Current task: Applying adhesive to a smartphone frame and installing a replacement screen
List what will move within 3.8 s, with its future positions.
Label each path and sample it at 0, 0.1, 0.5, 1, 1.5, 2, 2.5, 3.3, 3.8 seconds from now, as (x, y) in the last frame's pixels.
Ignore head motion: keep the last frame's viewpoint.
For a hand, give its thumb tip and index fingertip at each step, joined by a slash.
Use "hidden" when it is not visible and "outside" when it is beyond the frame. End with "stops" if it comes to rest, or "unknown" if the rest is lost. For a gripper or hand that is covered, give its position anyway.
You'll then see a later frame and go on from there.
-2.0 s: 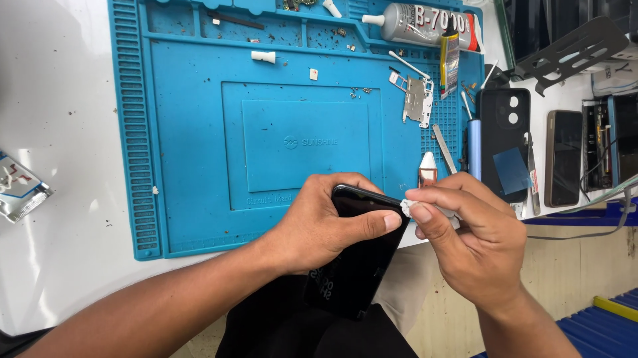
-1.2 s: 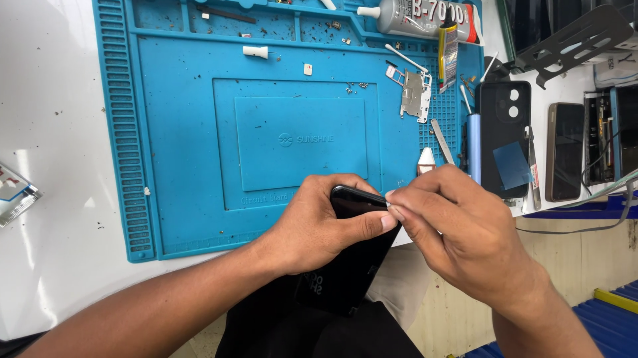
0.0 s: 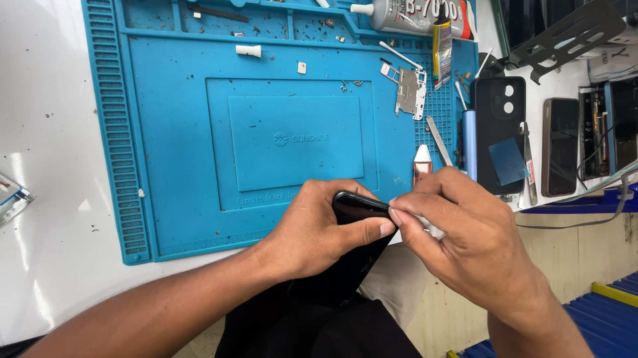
black smartphone: (347, 255) (348, 254) (349, 257) (354, 258) (351, 257) (353, 258) (355, 262) stops
crumpled white tissue: (427, 225) (432, 225) (421, 223) (452, 220) (428, 224) (449, 235) (436, 232) (454, 221) (431, 224)
left hand: (392, 223)/(381, 220) (390, 224)/(380, 220) (395, 227)/(383, 221) (397, 232)/(384, 225) (395, 229)/(382, 223) (394, 232)/(382, 223) (398, 237)/(388, 230) (392, 232)/(379, 226) (386, 218)/(376, 219)
right hand: (397, 210)/(393, 203) (405, 210)/(401, 201) (395, 210)/(390, 205) (424, 217)/(416, 207) (395, 215)/(397, 214) (416, 228)/(417, 228) (415, 227)/(413, 219) (436, 219)/(434, 206) (410, 212)/(415, 205)

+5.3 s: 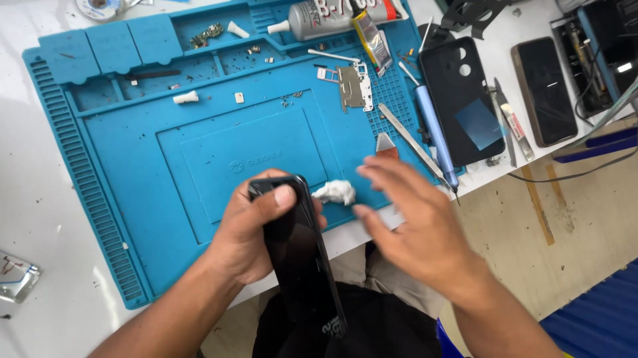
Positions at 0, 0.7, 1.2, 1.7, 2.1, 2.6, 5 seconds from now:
black smartphone: (297, 257) (286, 236) (282, 246) (264, 242) (264, 241) (256, 245) (293, 245)
left hand: (291, 193)/(293, 191) (268, 181)/(265, 177) (269, 195)/(276, 198) (248, 202)/(257, 199) (247, 200)/(255, 198) (242, 202)/(251, 200) (297, 195)/(293, 189)
right hand: (356, 212)/(360, 169) outside outside outside outside outside unknown

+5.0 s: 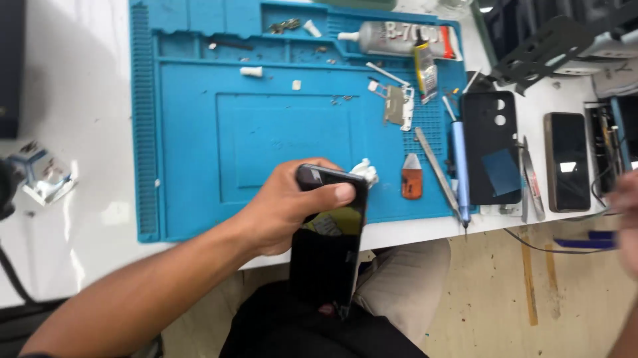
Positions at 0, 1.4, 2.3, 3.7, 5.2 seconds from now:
black smartphone: (328, 237) (321, 256) (318, 268) (318, 256) (321, 263)
left hand: (346, 192)/(339, 186) (363, 231)/(357, 218) (364, 239)/(356, 224) (349, 225)/(350, 219) (349, 193)/(356, 208)

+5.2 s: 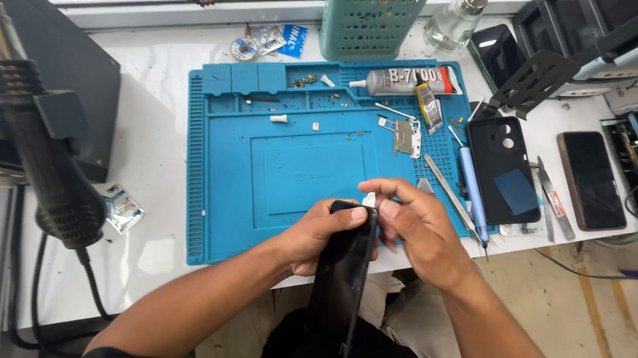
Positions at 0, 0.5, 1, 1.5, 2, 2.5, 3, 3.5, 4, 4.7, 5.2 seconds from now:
black smartphone: (342, 276) (345, 277) (352, 167) (335, 189) (340, 194) (339, 196) (335, 204) (336, 206) (343, 207) (313, 166) (312, 160)
crumpled white tissue: (370, 200) (370, 200) (370, 200) (370, 200) (370, 200) (370, 200) (370, 200) (370, 200) (370, 200) (370, 200) (398, 206)
left hand: (363, 212)/(373, 227) (336, 179)/(383, 223) (358, 216)/(375, 202) (353, 202)/(377, 206) (348, 205)/(372, 223) (347, 209)/(378, 230) (343, 222)/(371, 243) (343, 239)/(374, 246) (347, 247)/(393, 229) (347, 204)/(353, 178) (345, 196)/(345, 175)
right hand: (380, 206)/(357, 192) (383, 221)/(367, 203) (373, 219)/(389, 197) (343, 241)/(373, 208) (336, 250)/(370, 222) (331, 255)/(371, 233) (339, 266)/(366, 250) (342, 277)/(362, 269) (346, 281)/(366, 279) (401, 225)/(396, 213) (387, 208)/(391, 197)

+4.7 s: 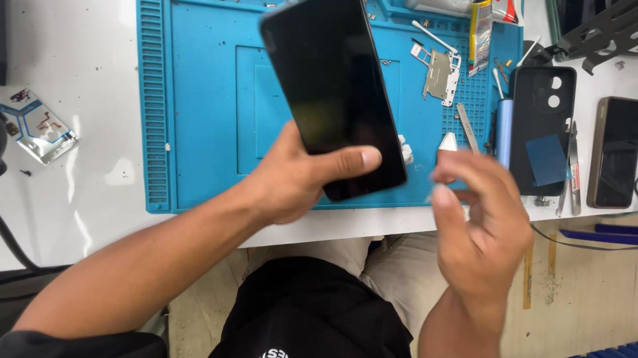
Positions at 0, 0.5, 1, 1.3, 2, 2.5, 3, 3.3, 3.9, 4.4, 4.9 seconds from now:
black smartphone: (334, 94) (329, 85) (332, 85) (331, 86) (355, 114) (379, 150) (375, 141) (378, 143) (367, 132) (384, 170) (363, 130)
crumpled white tissue: (405, 151) (437, 165) (423, 181) (422, 191) (429, 192) (464, 153) (446, 161) (447, 174) (429, 181) (476, 144) (434, 185)
left hand: (379, 157)/(384, 119) (373, 144)/(370, 114) (383, 151)/(380, 114) (384, 154)/(380, 115) (394, 182)/(390, 161) (396, 214)/(383, 195) (396, 201)/(374, 195) (400, 206)/(395, 192) (400, 192)/(392, 185) (402, 222)/(393, 204) (398, 187)/(375, 182)
right hand: (437, 190)/(430, 173) (418, 164)/(423, 150) (430, 181)/(424, 167) (410, 184)/(416, 176) (409, 172)/(411, 179) (448, 125)/(442, 134) (427, 140)/(427, 149) (429, 150)/(428, 158) (409, 157)/(410, 160) (455, 118)/(453, 124) (412, 166)/(415, 176)

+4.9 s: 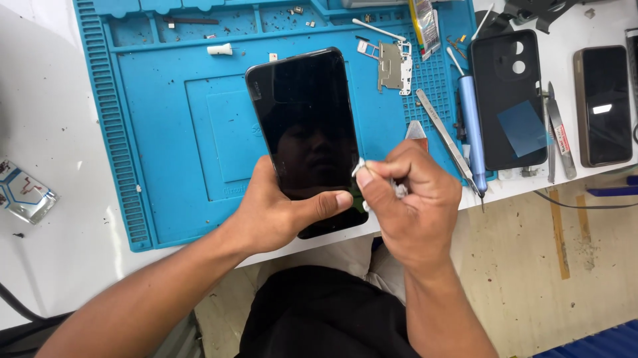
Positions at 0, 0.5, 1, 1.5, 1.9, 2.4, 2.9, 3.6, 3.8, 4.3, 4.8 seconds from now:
black smartphone: (308, 142) (311, 142) (326, 158) (300, 131) (286, 115) (308, 139) (307, 135) (312, 147) (310, 149) (306, 140) (295, 131)
crumpled white tissue: (384, 185) (392, 208) (388, 120) (378, 198) (431, 228) (357, 148) (363, 200) (359, 134) (356, 137) (363, 178) (374, 215)
left hand: (352, 192)/(330, 191) (354, 193)/(351, 169) (362, 208)/(357, 185) (347, 176)/(317, 190) (326, 164)/(325, 135) (337, 189)/(327, 185) (335, 180)/(319, 183) (331, 198)/(345, 167) (331, 199)/(351, 168) (328, 185)/(332, 169) (330, 174)/(323, 162)
right hand: (363, 168)/(370, 178) (371, 193)/(376, 203) (368, 100)/(376, 120) (358, 183)/(368, 201) (410, 218)/(415, 216) (353, 151)/(352, 137) (363, 201)/(355, 195) (375, 126)/(363, 123) (360, 136)/(358, 130) (355, 178)/(356, 170) (353, 202)/(358, 196)

